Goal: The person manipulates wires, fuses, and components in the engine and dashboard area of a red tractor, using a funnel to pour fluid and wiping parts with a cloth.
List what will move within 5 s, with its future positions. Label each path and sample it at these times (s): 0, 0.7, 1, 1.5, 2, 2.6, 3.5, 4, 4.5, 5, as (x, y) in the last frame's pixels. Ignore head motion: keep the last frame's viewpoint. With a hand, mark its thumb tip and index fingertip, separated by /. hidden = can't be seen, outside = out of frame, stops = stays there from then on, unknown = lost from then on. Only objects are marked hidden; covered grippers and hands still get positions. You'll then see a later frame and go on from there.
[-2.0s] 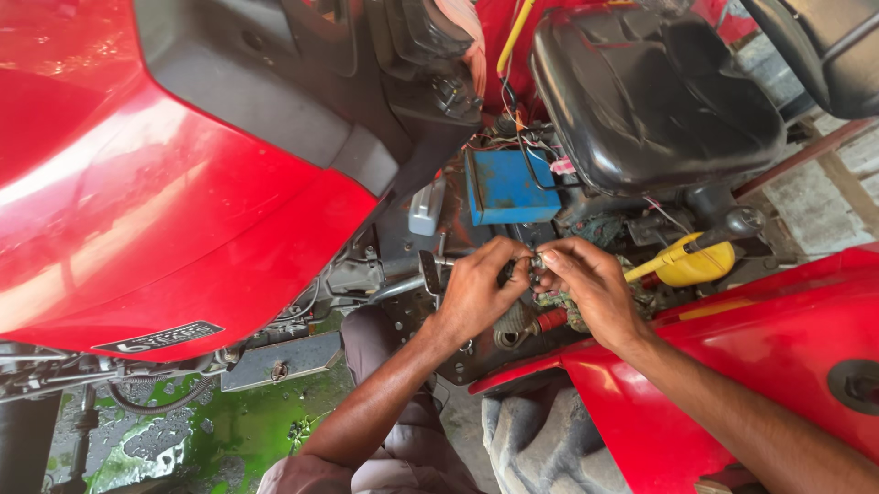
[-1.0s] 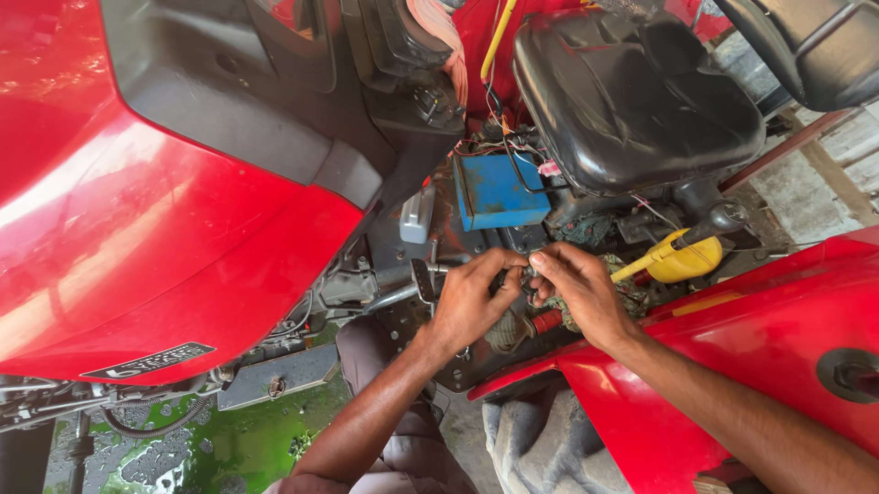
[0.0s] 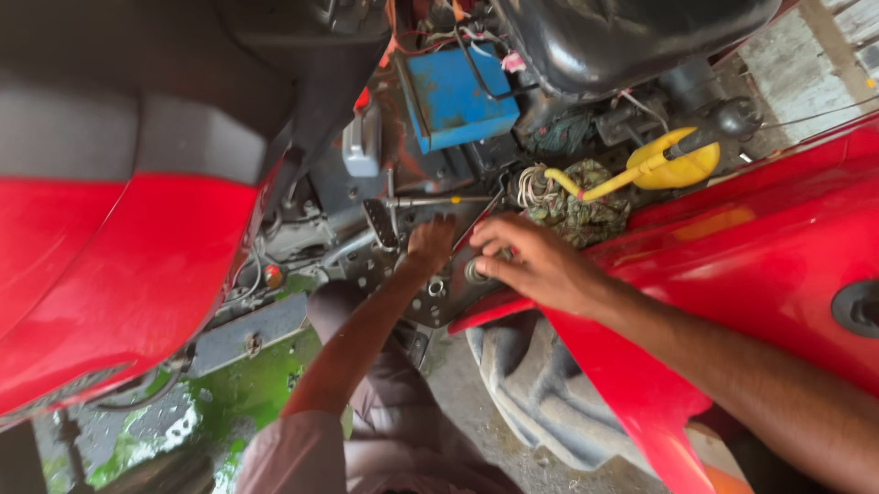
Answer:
yellow plastic funnel: (674, 161) (674, 161) (674, 161) (674, 161) (674, 161) (674, 161) (674, 161) (731, 144) (709, 197) (719, 189)
gray-green cloth: (455, 270) (452, 241) (495, 253) (433, 218) outside hidden hidden (778, 96) (767, 102) (756, 109)
left hand: (447, 236)/(448, 224) (463, 194)/(464, 194) (489, 202)/(497, 186) (417, 221)/(456, 187) outside (544, 123)/(562, 115) (673, 179)/(713, 163) (701, 156)/(810, 96) (668, 177)/(673, 169) (710, 210)/(790, 136)
right hand: (481, 271)/(477, 249) (490, 274)/(492, 226) (504, 249)/(496, 237) (462, 269)/(460, 237) (484, 243)/(483, 233) (627, 209)/(631, 201) (532, 266)/(533, 257) (525, 269)/(528, 258) (528, 266)/(532, 255) (525, 261)/(525, 252)

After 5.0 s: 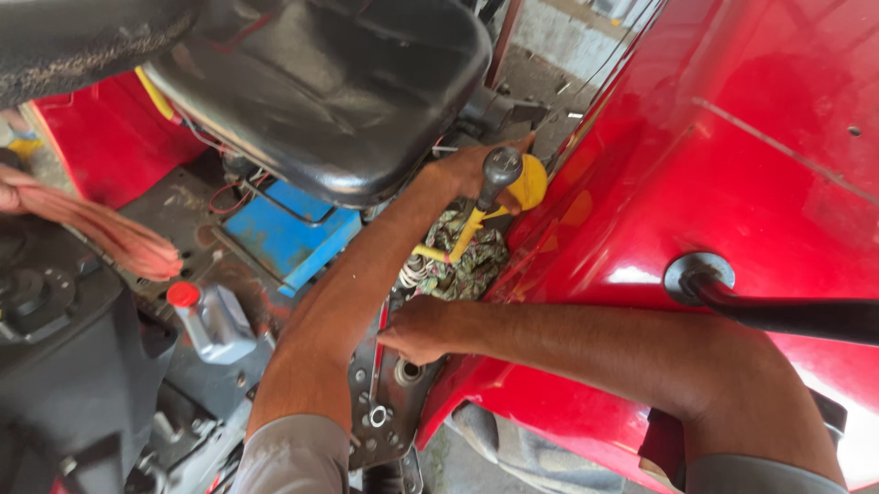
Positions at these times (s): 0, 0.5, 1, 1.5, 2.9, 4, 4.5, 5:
yellow plastic funnel: (523, 182) (498, 116) (300, 301) (334, 350) (340, 348) (331, 366) (331, 363) (342, 380)
gray-green cloth: (458, 152) (451, 163) (267, 372) (318, 411) (326, 440) hidden hidden (297, 430)
left hand: (513, 218)/(528, 128) (508, 130)/(495, 69) (198, 318)/(245, 276) (264, 353)/(305, 326) (332, 393)/(269, 353) (319, 402)/(261, 377) (322, 398)/(260, 365) (267, 375)/(303, 342)
right hand: (404, 348)/(401, 339) (404, 361)/(398, 345) (350, 344)/(334, 313) (349, 412)/(280, 354) (334, 404)/(279, 346) (337, 405)/(277, 370) (327, 401)/(273, 359) (341, 432)/(276, 383)

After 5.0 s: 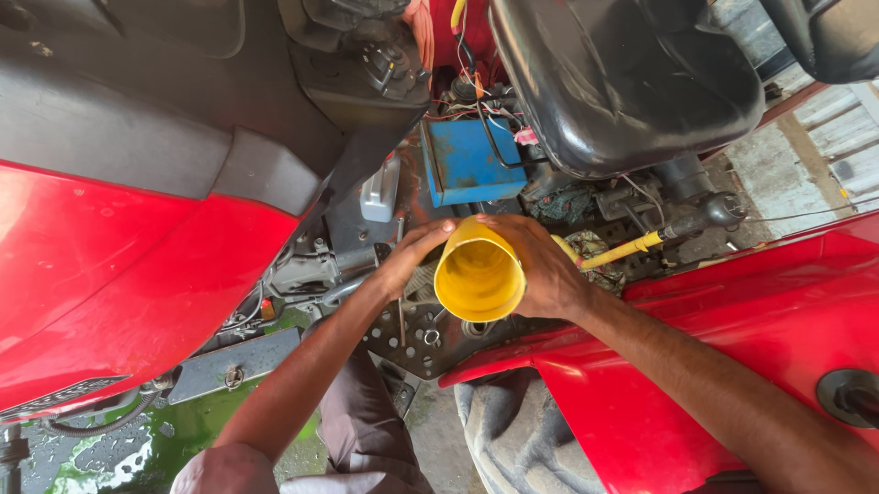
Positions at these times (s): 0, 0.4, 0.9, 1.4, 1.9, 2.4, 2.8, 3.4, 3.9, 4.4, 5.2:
yellow plastic funnel: (478, 272) (473, 231) (457, 238) (469, 264) (505, 280) (500, 285) (432, 206) (666, 153) (680, 235) stops
gray-green cloth: (423, 281) (422, 276) (401, 269) (410, 291) (439, 295) (443, 298) (392, 251) (657, 144) (642, 205) (500, 253) (538, 186)
left hand: (444, 223)/(464, 223) (429, 216)/(446, 234) (400, 223)/(416, 233) (420, 236)/(436, 259) (451, 228)/(463, 233) (459, 229)/(474, 253) (371, 188)/(389, 193) (693, 152)/(685, 81) (686, 152)/(690, 133) (574, 223)/(566, 217) (472, 175)/(479, 177)
right hand: (483, 299)/(484, 223) (485, 269)/(506, 195) (490, 279)/(486, 269) (483, 284)/(467, 278) (478, 281)/(469, 270) (472, 276)/(463, 269) (510, 235)/(502, 236) (510, 302)/(502, 295) (517, 297)/(512, 288) (508, 264)/(501, 232) (558, 185)/(551, 168)

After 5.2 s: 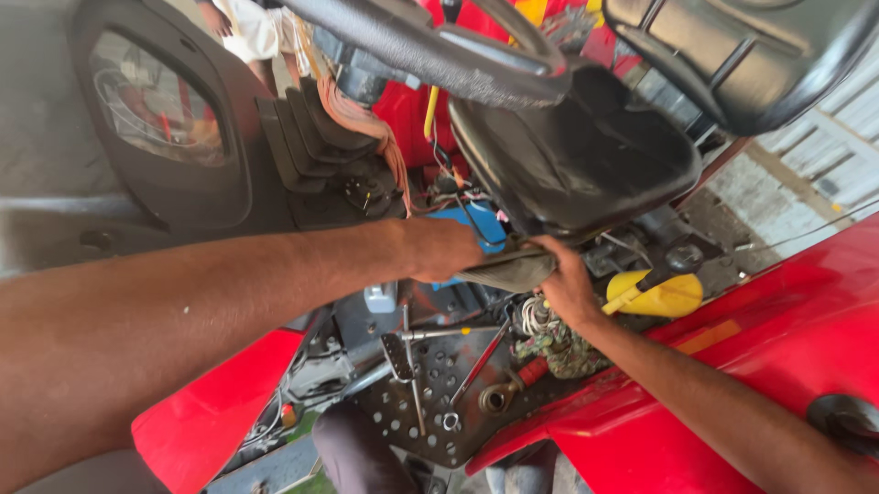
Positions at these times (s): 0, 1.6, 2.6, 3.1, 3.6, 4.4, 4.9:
gray-green cloth: (511, 269) (521, 255) (471, 274) (466, 272) (460, 280) (451, 293) (457, 293)
left hand: (446, 270)/(454, 270) (461, 280)/(508, 276) unknown
right hand: (530, 264)/(521, 249) (540, 240)/(526, 223) (514, 275)/(521, 267) (513, 294)/(522, 288) (536, 328)/(531, 320) (492, 321)/(512, 300) (512, 308)/(525, 303)

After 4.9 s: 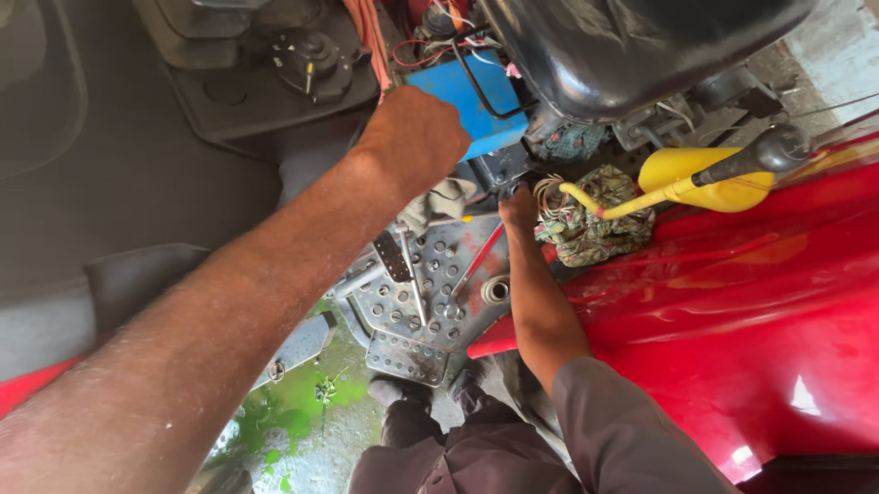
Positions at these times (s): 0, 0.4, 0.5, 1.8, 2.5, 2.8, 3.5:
small metal bolt: (512, 191) (512, 188) (507, 186) (498, 197) stops
right hand: (501, 189)/(516, 181) (503, 183)/(516, 168) (497, 184)/(511, 170) (495, 189)/(501, 182) (491, 187)/(494, 182) (500, 186)/(512, 175) (496, 185)/(501, 179)

